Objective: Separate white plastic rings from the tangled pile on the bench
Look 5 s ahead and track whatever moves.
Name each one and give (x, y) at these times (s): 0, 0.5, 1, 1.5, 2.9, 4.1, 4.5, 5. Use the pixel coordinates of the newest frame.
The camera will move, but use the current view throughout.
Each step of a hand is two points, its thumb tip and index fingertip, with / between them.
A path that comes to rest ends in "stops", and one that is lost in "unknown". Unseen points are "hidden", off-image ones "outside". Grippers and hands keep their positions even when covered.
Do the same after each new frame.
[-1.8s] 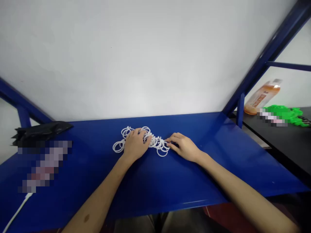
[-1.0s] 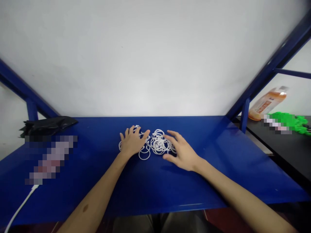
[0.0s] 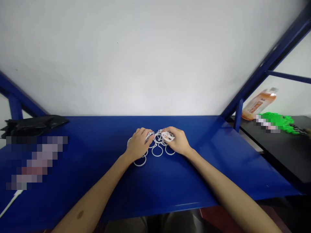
left hand: (153, 135)/(152, 133) (158, 141)/(161, 130) (155, 135)/(157, 136) (164, 158)/(161, 136) (160, 153)/(160, 134) (154, 151)/(154, 132) (160, 159)/(156, 135) (160, 145)/(157, 131)
right hand: (164, 137)/(162, 133) (163, 131)/(162, 131) (168, 126)/(166, 126) (170, 126)/(167, 125) (159, 139)/(158, 130) (162, 138)/(161, 130) (163, 135)/(165, 131) (158, 141)/(157, 130)

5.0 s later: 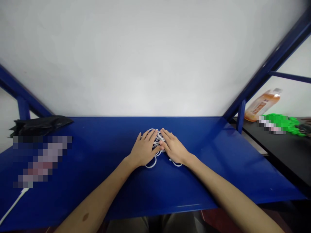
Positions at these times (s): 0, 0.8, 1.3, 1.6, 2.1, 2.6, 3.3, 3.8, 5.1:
white plastic ring: hidden hidden hidden hidden hidden hidden (169, 142) (169, 146) (191, 137)
left hand: (162, 145)/(159, 132) (172, 161)/(167, 135) (157, 148)/(162, 140) (156, 142)/(159, 140) (156, 135)/(155, 137) (160, 135)/(159, 142) (166, 147)/(165, 139) (165, 140)/(162, 142) (166, 150)/(169, 148)
right hand: (159, 141)/(158, 130) (176, 127)/(167, 125) (173, 131)/(168, 131) (172, 143)/(169, 138) (172, 144)/(170, 141) (163, 148)/(163, 146) (169, 141)/(169, 140) (166, 150)/(166, 140) (192, 133)/(188, 129)

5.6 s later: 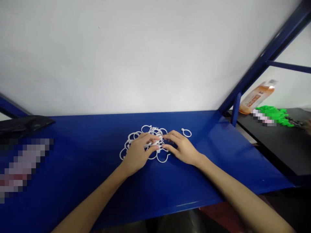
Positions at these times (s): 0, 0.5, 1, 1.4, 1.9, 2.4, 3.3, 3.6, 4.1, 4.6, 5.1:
white plastic ring: hidden hidden hidden hidden hidden hidden (160, 145) (160, 146) (177, 132) (180, 131) (183, 129)
left hand: (157, 144)/(159, 141) (152, 138)/(152, 138) (155, 141)/(154, 133) (154, 144)/(154, 133) (154, 143)/(156, 133) (154, 140)/(155, 134) (157, 141)/(157, 146) (154, 142)/(157, 149) (164, 154)/(162, 149) (162, 151)/(162, 153) (155, 142)/(153, 143)
right hand: (164, 146)/(161, 138) (162, 147)/(159, 140) (165, 141)/(162, 138) (167, 140)/(164, 138) (168, 137)/(167, 137) (169, 138)/(166, 138) (163, 150)/(163, 152) (164, 152)/(162, 154) (178, 128)/(174, 127) (171, 136)/(168, 133) (166, 143)/(163, 137)

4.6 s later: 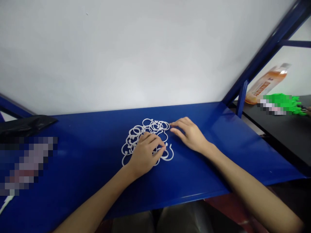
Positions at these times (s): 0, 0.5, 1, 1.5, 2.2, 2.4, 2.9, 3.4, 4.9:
white plastic ring: hidden (163, 137) (163, 142) (167, 142) (183, 123) stops
white plastic ring: hidden hidden hidden hidden hidden hidden (160, 137) (162, 139) (164, 145)
left hand: (163, 145)/(163, 147) (156, 136)/(154, 137) (154, 138)/(158, 137) (164, 147)/(164, 145) (148, 131)/(147, 136) (149, 132)/(147, 139) (151, 136)/(149, 143) (163, 143)/(164, 134) (162, 141)/(161, 141)
right hand: (172, 129)/(169, 126) (167, 137)/(164, 131) (166, 141)/(161, 143) (167, 137)/(164, 136) (184, 119)/(180, 113) (171, 132)/(167, 125) (164, 143)/(164, 134) (167, 143)/(165, 140) (165, 140)/(160, 135)

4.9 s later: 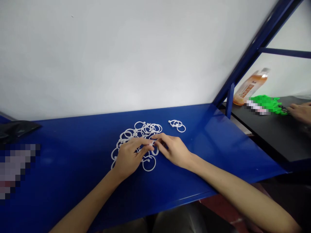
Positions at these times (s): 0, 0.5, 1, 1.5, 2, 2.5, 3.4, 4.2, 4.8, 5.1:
white plastic ring: (154, 148) (156, 153) (164, 133) (168, 128) stops
white plastic ring: hidden hidden hidden hidden (150, 146) (155, 139) (158, 147) (168, 137) (175, 132) (175, 132)
left hand: (153, 144)/(152, 144) (150, 143)/(149, 151) (150, 146)/(153, 144) (151, 149)/(153, 150) (147, 140)/(144, 146) (151, 145)/(150, 133) (150, 144)/(148, 145) (149, 146)/(146, 150) (150, 145)/(152, 137) (149, 143)/(155, 141)
right hand: (157, 143)/(152, 138) (157, 147)/(152, 150) (165, 130)/(160, 128) (176, 120)/(173, 118) (154, 150)/(152, 144) (159, 136)/(162, 140) (158, 144)/(156, 144) (163, 135)/(162, 133) (157, 146)/(156, 145) (154, 149)/(154, 146)

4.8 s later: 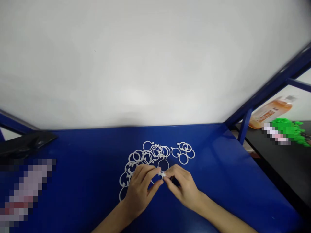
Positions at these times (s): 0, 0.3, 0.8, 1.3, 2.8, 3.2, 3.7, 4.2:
white plastic ring: (157, 177) (160, 179) (166, 191) (177, 160) (184, 152) (184, 152) (184, 152) hidden
white plastic ring: hidden hidden hidden hidden (160, 165) (162, 177) (161, 184) (171, 156)
left hand: (160, 178)/(161, 170) (158, 176)/(164, 174) (160, 181)/(164, 184) (164, 176)/(166, 166) (155, 168)/(156, 159) (156, 173)/(159, 174) (154, 172)/(158, 173) (153, 168)/(154, 165)
right hand: (166, 179)/(165, 179) (164, 184)/(163, 180) (165, 183)/(164, 185) (178, 155)/(174, 154) (162, 169)/(160, 169) (163, 174)/(158, 165) (161, 181)/(159, 182) (175, 153)/(170, 149)

